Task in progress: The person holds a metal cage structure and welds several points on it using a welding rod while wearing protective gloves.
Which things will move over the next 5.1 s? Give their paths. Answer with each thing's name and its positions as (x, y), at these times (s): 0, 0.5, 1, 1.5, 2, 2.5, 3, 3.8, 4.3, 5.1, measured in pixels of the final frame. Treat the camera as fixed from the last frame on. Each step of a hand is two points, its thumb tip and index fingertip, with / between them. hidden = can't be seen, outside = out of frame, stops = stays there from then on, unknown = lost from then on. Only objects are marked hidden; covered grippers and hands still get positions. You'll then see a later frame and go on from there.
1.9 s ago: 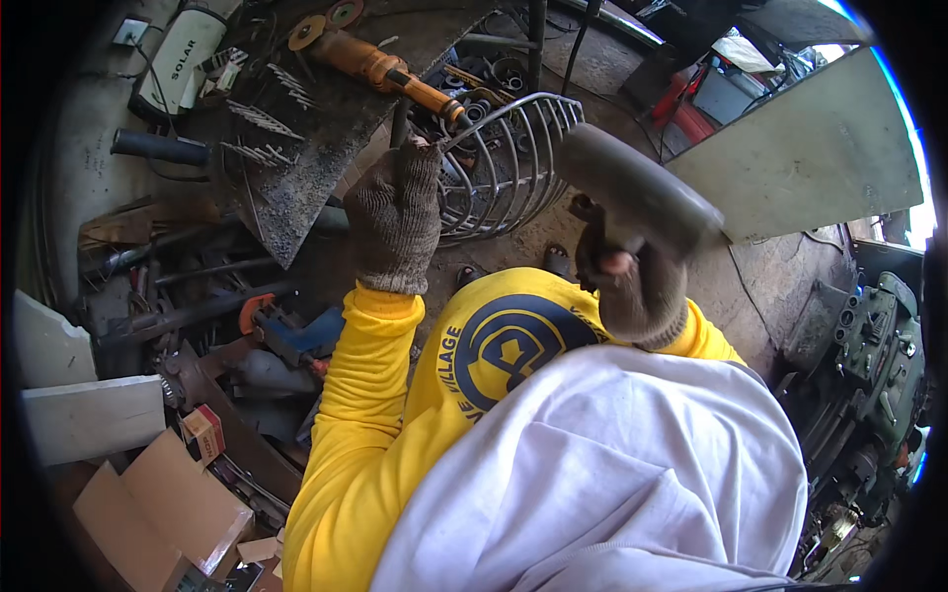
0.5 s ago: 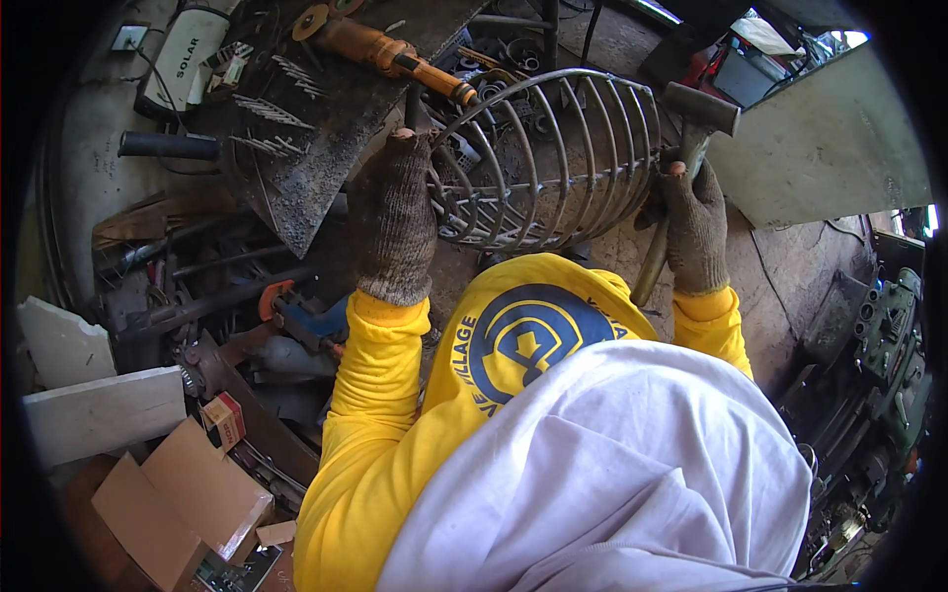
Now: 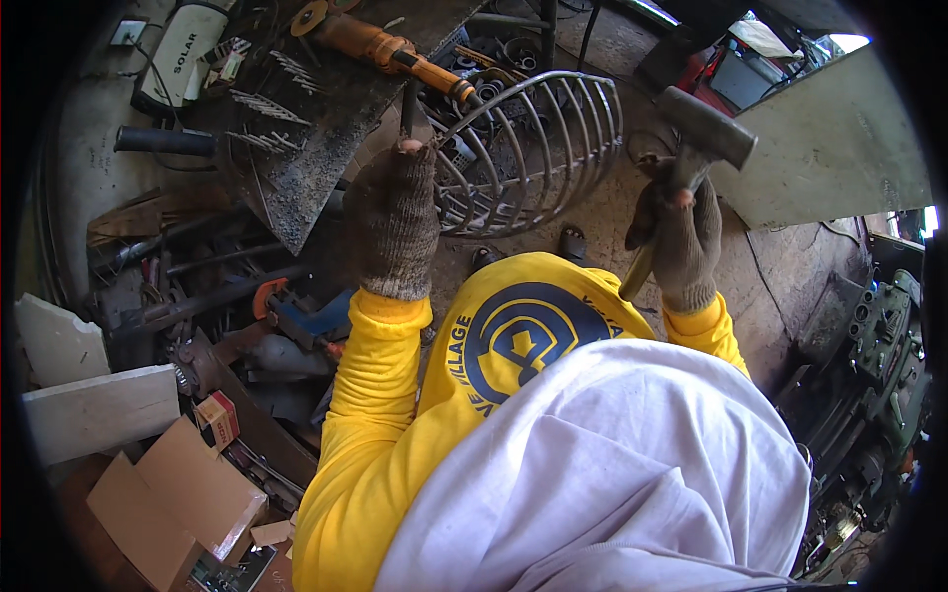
curved metal wire cage: (521, 155) (509, 158) (516, 150) (515, 166) (529, 152) (529, 154) (533, 167) (547, 172) (554, 163) (575, 153)
metal-handled hammer: (686, 170) (607, 173) (648, 176) (592, 187) (676, 156) (668, 157) (676, 180) (676, 237) (703, 208) (711, 178)
left hand: (414, 177)/(408, 140) (420, 152)/(420, 169) (387, 140)/(411, 158) (418, 144)/(419, 150) (403, 137)/(419, 149) (409, 178)/(407, 135) (452, 150)/(441, 162) (497, 167)/(477, 170) (490, 149)/(465, 153) (568, 269)/(552, 220)
right hand: (680, 189)/(652, 167) (621, 208)/(588, 178) (642, 212)/(606, 188) (598, 220)/(582, 201) (666, 168)/(646, 159) (651, 168)/(640, 163) (660, 204)/(642, 178) (658, 262)/(642, 211) (685, 232)/(652, 192) (748, 133)/(696, 114)

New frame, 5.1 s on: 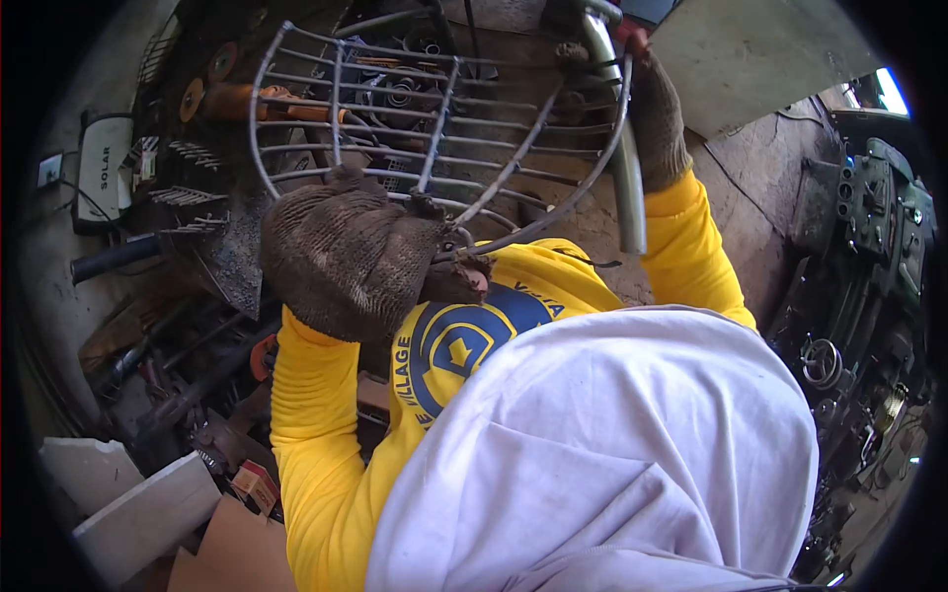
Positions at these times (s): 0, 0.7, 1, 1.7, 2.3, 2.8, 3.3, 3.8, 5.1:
curved metal wire cage: (437, 141) (400, 126) (364, 124) (347, 140) (362, 122) (380, 122) (404, 128) (397, 111) (303, 112)
metal-handled hammer: (616, 104) (610, 91) (614, 74) (613, 73) (599, 80) (584, 85) (588, 97) (636, 97) (616, 43)
left hand: (462, 267)/(421, 226) (414, 216)/(377, 175) (360, 229)/(372, 192) (348, 239)/(357, 209) (350, 223)/(352, 190) (353, 215)/(346, 195) (338, 196)/(339, 182) (448, 206)/(435, 168) (278, 181)/(261, 166)
right hand: (641, 39)/(576, 41) (656, 58)/(589, 38) (634, 54)/(586, 21) (647, 54)/(590, 30) (640, 56)/(583, 41) (605, 47)/(550, 36) (600, 73)/(544, 61) (617, 134)/(601, 60) (578, 73)/(573, 44)

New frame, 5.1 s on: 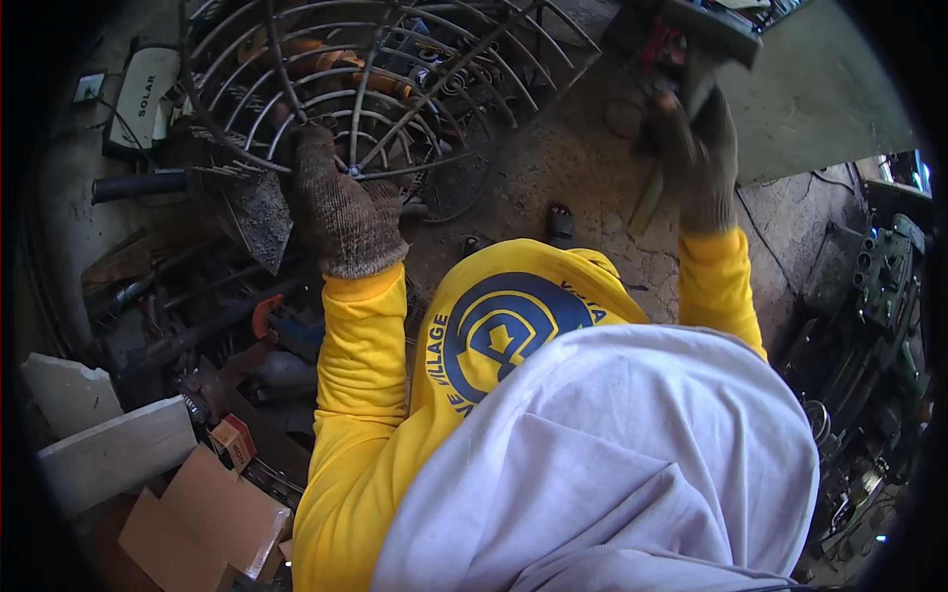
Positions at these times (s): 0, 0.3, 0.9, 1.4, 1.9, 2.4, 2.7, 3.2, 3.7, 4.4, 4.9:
curved metal wire cage: (378, 74) (384, 79) (382, 85) (386, 81) (392, 75) (499, 77) (545, 117) (579, 105) (562, 141) (497, 172) (460, 193)
metal-handled hammer: (693, 81) (563, 167) (517, 158) (531, 156) (538, 160) (733, 95) (740, 99) (703, 66) (642, 88) (583, 107) (545, 120)
left hand: (338, 135)/(322, 117) (358, 128)/(311, 103) (360, 149)/(312, 119) (347, 142)/(301, 109) (364, 130)/(333, 98) (405, 108)/(418, 100) (411, 133)/(450, 129) (491, 145)/(459, 117) (505, 160)/(488, 167) (432, 195)/(427, 195) (379, 225)/(373, 210)
right hand: (654, 100)/(652, 72) (546, 206)/(553, 160) (523, 211)/(532, 166) (527, 198)/(542, 161) (538, 201)/(552, 159) (713, 101)/(704, 60) (690, 86)/(698, 68) (685, 42)/(675, 45) (628, 69)/(612, 77) (562, 91)/(555, 98) (523, 105)/(522, 109)

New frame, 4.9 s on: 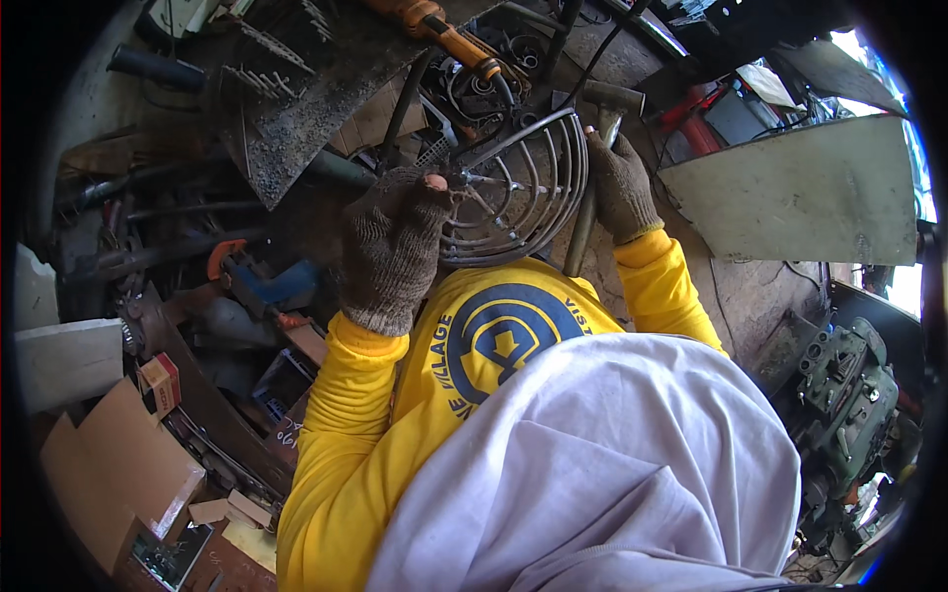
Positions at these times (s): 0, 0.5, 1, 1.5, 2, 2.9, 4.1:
curved metal wire cage: (512, 189) (500, 188) (503, 181) (501, 171) (535, 154) (557, 166) (541, 158)
metal-handled hammer: (600, 151) (596, 148) (610, 151) (610, 144) (621, 180) hidden (645, 150)
left hand: (440, 191)/(433, 174) (426, 188)/(423, 190) (408, 202)/(405, 175) (394, 193)/(385, 163) (421, 102)/(407, 71) (428, 178)/(438, 134) (428, 199)/(433, 162)
right hand: (589, 131)/(580, 133) (581, 128)/(573, 132) (596, 127)/(586, 129) (595, 111)/(586, 119) (601, 111)/(579, 112) unknown

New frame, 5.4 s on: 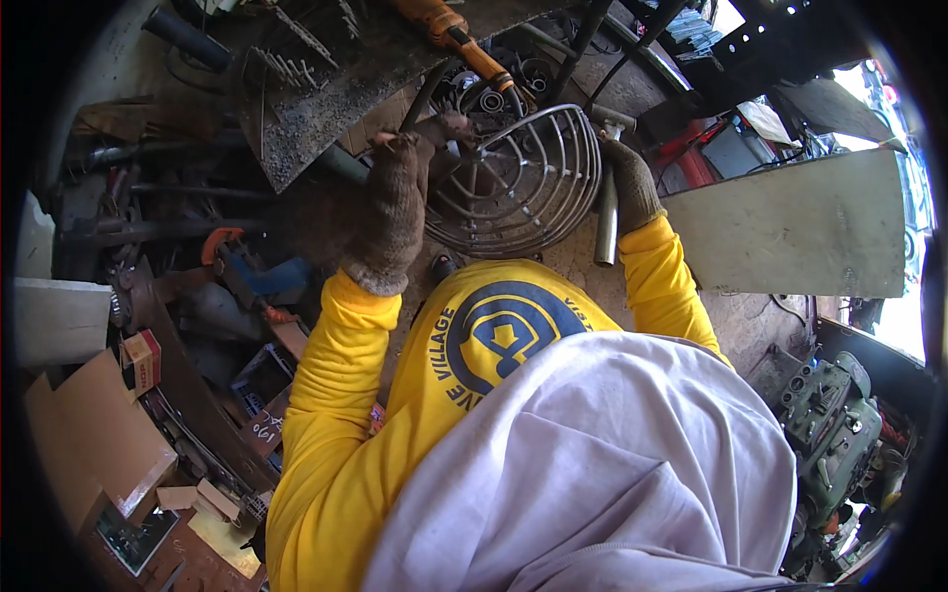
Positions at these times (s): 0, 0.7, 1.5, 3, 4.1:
curved metal wire cage: (515, 184) (517, 188) (519, 182) (317, 78) (301, 77)
metal-handled hammer: (607, 181) (607, 190) (604, 182) outside (528, 18)
left hand: (416, 152)/(440, 124) (406, 185)/(421, 140) (429, 197)/(444, 166) (234, 171)/(260, 137) (205, 157)/(253, 115)
right hand: (601, 137)/(583, 133) (602, 149)/(581, 142) (600, 143)/(579, 136) (494, 0)/outside outside/(363, 1)

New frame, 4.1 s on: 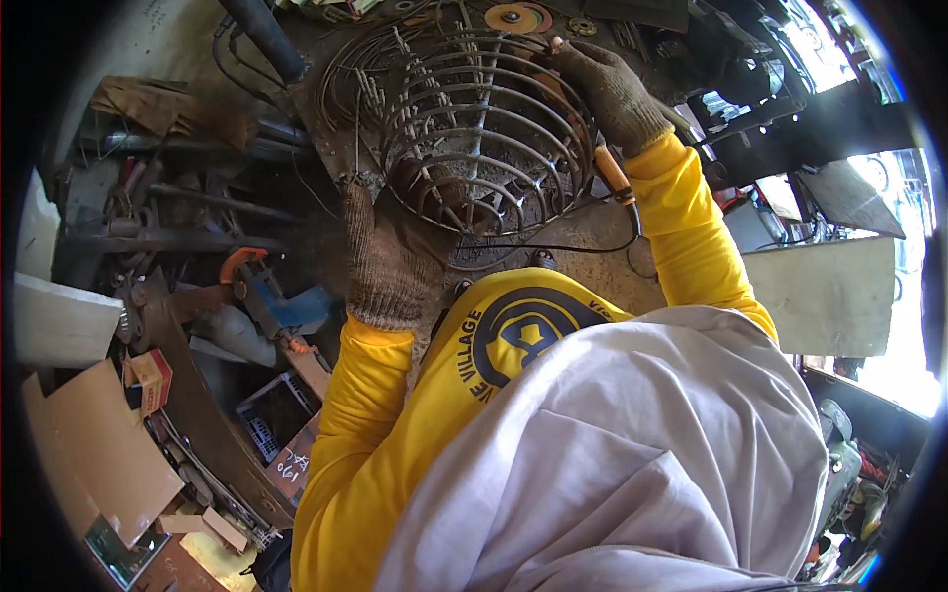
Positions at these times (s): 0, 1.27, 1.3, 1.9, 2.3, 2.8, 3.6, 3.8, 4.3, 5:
curved metal wire cage: (486, 130) (424, 135) (425, 135) (433, 129) stops
left hand: (346, 187)/(415, 152) (359, 201)/(403, 184) (358, 204)/(400, 189) (370, 226)/(367, 211) (433, 243)/(428, 234) (431, 339)/(475, 310) (580, 332)/(575, 332) (550, 310)/(549, 295) (511, 303)/(506, 283) (441, 211)/(443, 205)
right hand: (557, 47)/(539, 60) (469, 47)/(477, 27) (466, 46)/(475, 26) (528, 153)/(532, 134) (510, 260)/(514, 256) (557, 283)/(560, 282) (608, 322)/(606, 326) (604, 318)/(601, 321) (600, 316)/(598, 321) (671, 213)/(664, 219)

